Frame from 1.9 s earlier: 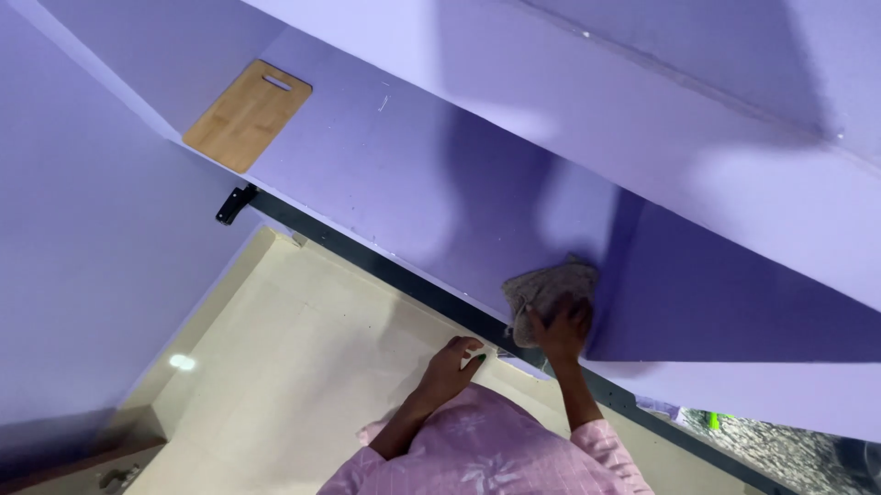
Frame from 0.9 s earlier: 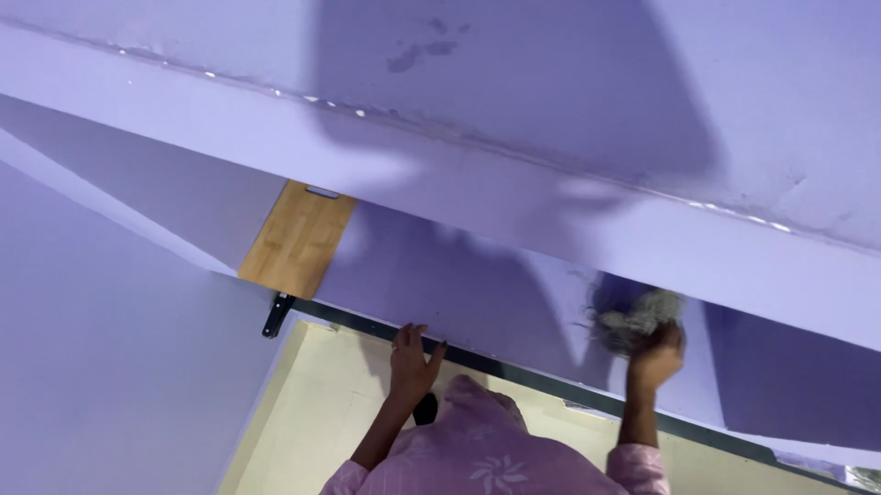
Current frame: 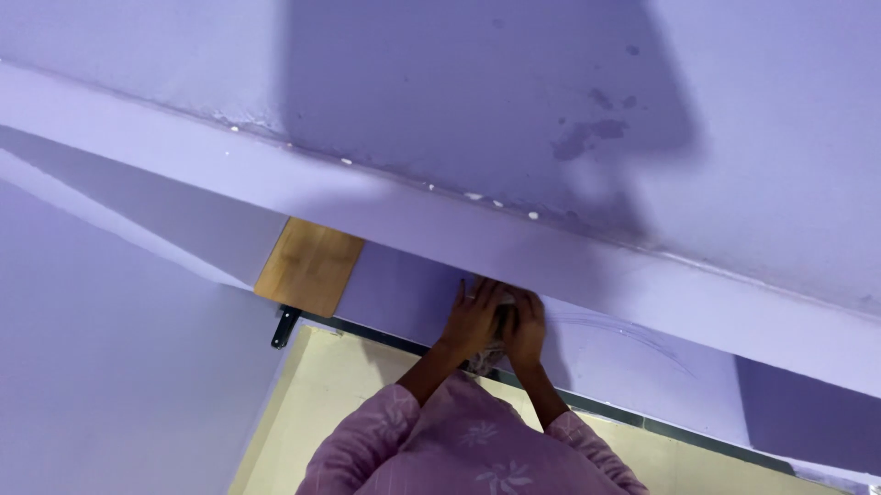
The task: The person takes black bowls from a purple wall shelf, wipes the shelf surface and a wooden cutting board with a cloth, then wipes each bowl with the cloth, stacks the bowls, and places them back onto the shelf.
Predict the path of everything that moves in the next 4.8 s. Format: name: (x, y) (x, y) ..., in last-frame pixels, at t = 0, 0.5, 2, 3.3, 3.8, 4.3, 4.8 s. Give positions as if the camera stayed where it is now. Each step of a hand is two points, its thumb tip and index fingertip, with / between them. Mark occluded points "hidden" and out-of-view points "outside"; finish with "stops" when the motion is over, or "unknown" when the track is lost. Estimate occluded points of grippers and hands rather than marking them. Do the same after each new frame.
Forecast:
grey cloth: (496, 323) (434, 288) (385, 292) (781, 462) (686, 430) outside (604, 475)
wooden cutting board: (310, 264) (310, 264) (291, 237) outside outside outside (691, 454)
left hand: (495, 318)/(498, 284) (417, 314)/(411, 278) (307, 265)/(301, 255) (575, 434)/(588, 439) (589, 438)/(592, 447) (567, 395)/(563, 408) (571, 416)/(581, 387)
right hand: (512, 312)/(513, 291) (419, 302)/(411, 270) (403, 304)/(402, 295) (748, 471)/(792, 463) (670, 468)/(696, 444) (725, 489)/(714, 470) outside/(613, 487)

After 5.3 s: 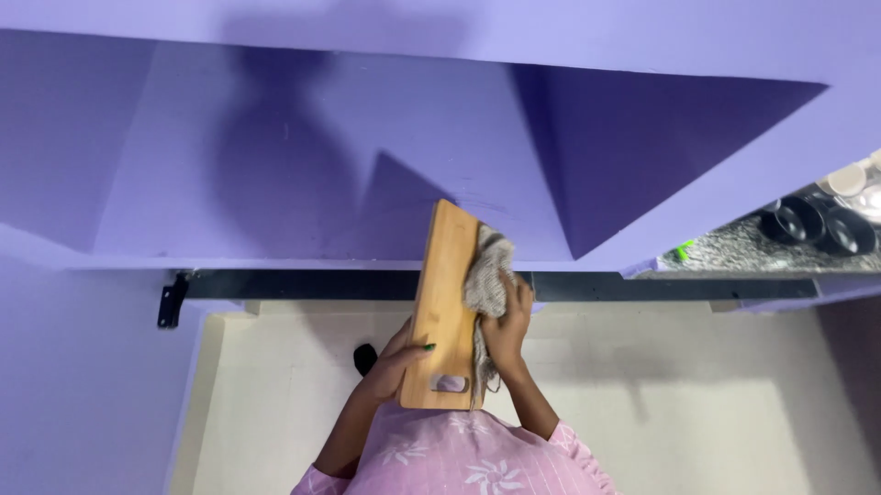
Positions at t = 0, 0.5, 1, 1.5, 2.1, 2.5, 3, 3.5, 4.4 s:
grey cloth: (487, 279) (398, 237) (268, 320) (233, 305) (220, 306) (219, 293) (203, 278) (234, 313) (318, 313)
wooden cutting board: (449, 305) (267, 300) (31, 197) (75, 183) (29, 168) (52, 161) (33, 155) outside outside
left hand: (426, 349)/(431, 308) (365, 345)/(354, 302) (162, 272)/(134, 243) (179, 243)/(160, 221) (183, 306)/(168, 301) (178, 288)/(169, 290) (165, 271)/(154, 273) (205, 317)/(191, 299) (320, 329)/(306, 292)
right hand: (485, 315)/(492, 273) (403, 262)/(408, 226) (266, 315)/(266, 319) (224, 312)/(220, 277) (217, 312)/(206, 278) (218, 304)/(200, 271) (198, 287)/(180, 248) (227, 304)/(218, 295) (324, 309)/(325, 298)

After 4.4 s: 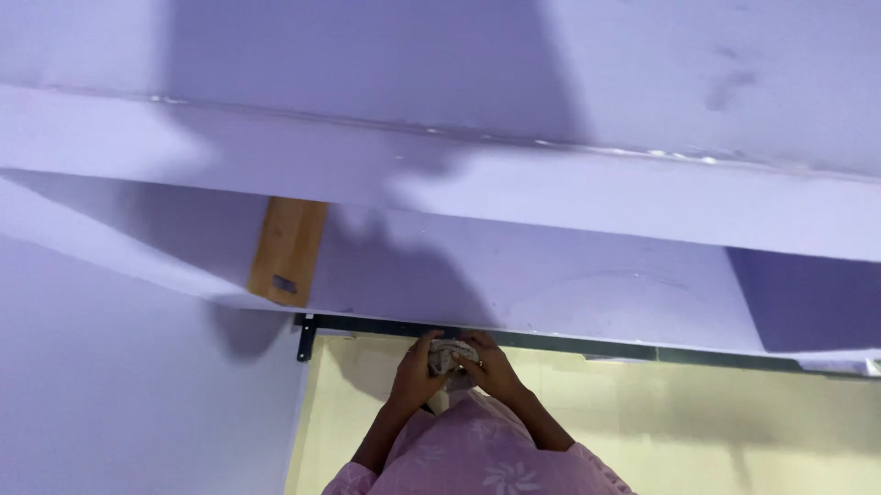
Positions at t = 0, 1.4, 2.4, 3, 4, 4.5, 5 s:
grey cloth: (450, 357) outside outside outside outside outside outside
left hand: (451, 373)/(439, 335) outside outside outside outside outside outside
right hand: (457, 355)/(456, 343) outside outside outside outside outside outside

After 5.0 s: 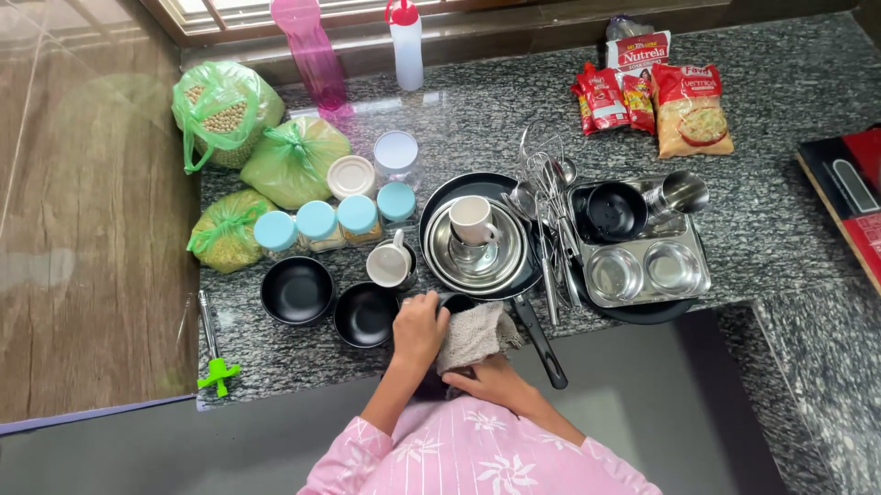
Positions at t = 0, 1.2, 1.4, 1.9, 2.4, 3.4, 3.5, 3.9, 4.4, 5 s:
grey cloth: (476, 336) (495, 351) (499, 344) (489, 352) (481, 347) (472, 333) (471, 337) (531, 314) (510, 313) (484, 312)
left hand: (442, 307)/(433, 304) (476, 354)/(462, 288) (475, 336)/(458, 289) (463, 348)/(452, 298) (449, 322)/(455, 302) (435, 320)/(441, 292) (429, 314)/(445, 299) (395, 297)/(439, 282) (425, 303)/(456, 294) (446, 320)/(451, 288)
right hand: (450, 381)/(453, 356) (458, 371)/(453, 348) (452, 371)/(455, 338) (457, 382)/(453, 362) (445, 380)/(440, 361) (429, 376)/(439, 327) (434, 372)/(440, 339) (593, 284)/(548, 273) (518, 310)/(508, 308) (448, 380)/(459, 339)

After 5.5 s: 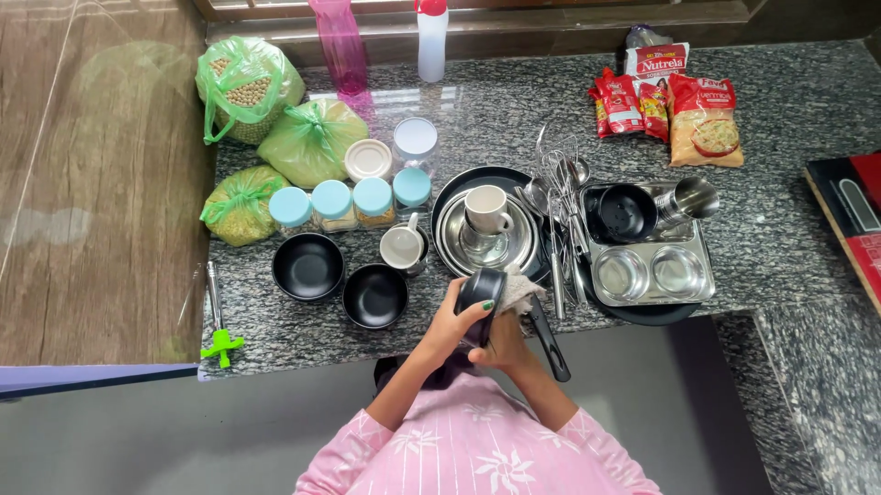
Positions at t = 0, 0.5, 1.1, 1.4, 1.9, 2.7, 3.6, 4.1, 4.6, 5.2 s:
grey cloth: (516, 292) (499, 285) (488, 335) (505, 347) (499, 296) (491, 360) (503, 379) (512, 375) (520, 372) (500, 363)
black bowl: (479, 302) (467, 300) (463, 314) (467, 326) (457, 321) (477, 332) (476, 365) (485, 355) (495, 351) (472, 356)
left hand: (485, 304)/(477, 282) (468, 296)/(471, 284) (435, 298)/(454, 294) (432, 309)/(447, 303) (472, 335)/(440, 328) (487, 351)/(459, 334) (460, 317)/(482, 304) (460, 335)/(471, 315) (450, 328)/(448, 313) (467, 323)/(452, 345)
right hand: (470, 355)/(472, 294) (471, 343)/(470, 284) (465, 348)/(461, 328) (499, 306)/(486, 291) (508, 317)/(495, 304) (509, 296)/(489, 294) (486, 331)/(489, 321) (523, 307)/(499, 321) (529, 302)/(496, 312) (481, 326)/(475, 326)

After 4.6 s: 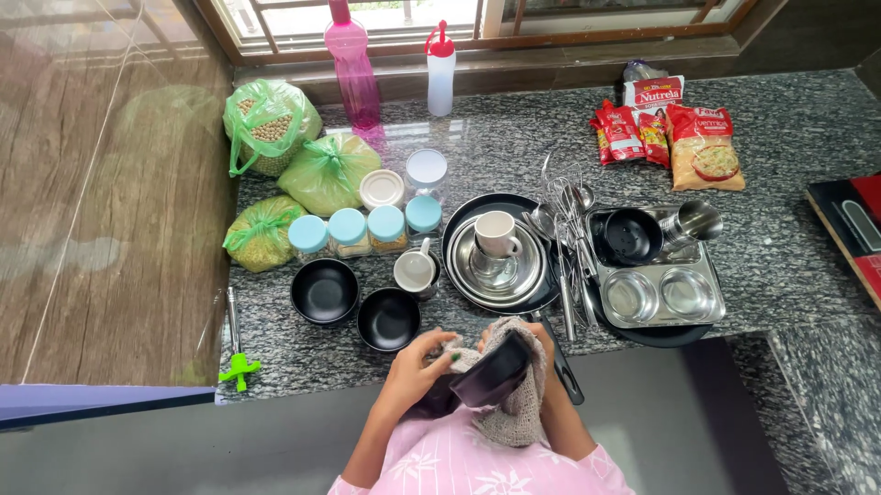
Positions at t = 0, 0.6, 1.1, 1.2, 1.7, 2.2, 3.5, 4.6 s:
grey cloth: (516, 392) (496, 383) (491, 399) (497, 397) (504, 382) (498, 394) (485, 334) (473, 327)
black bowl: (491, 371) (468, 375) (473, 353) (473, 353) (471, 367) (477, 336) (452, 327) (464, 374)
left hand: (447, 347)/(446, 333) (464, 342)/(449, 364) (443, 333)/(440, 354) (450, 336)/(443, 352) (475, 355)/(453, 361) (453, 324)/(452, 338) (415, 312)/(433, 314) (469, 373)/(447, 388)
right hand: (524, 322)/(492, 332) (478, 345)/(472, 346) (497, 327)/(481, 333) (501, 325)/(484, 330) (498, 326)/(476, 326) (473, 344)/(472, 341) (494, 337)/(501, 303) (485, 303)/(481, 293)

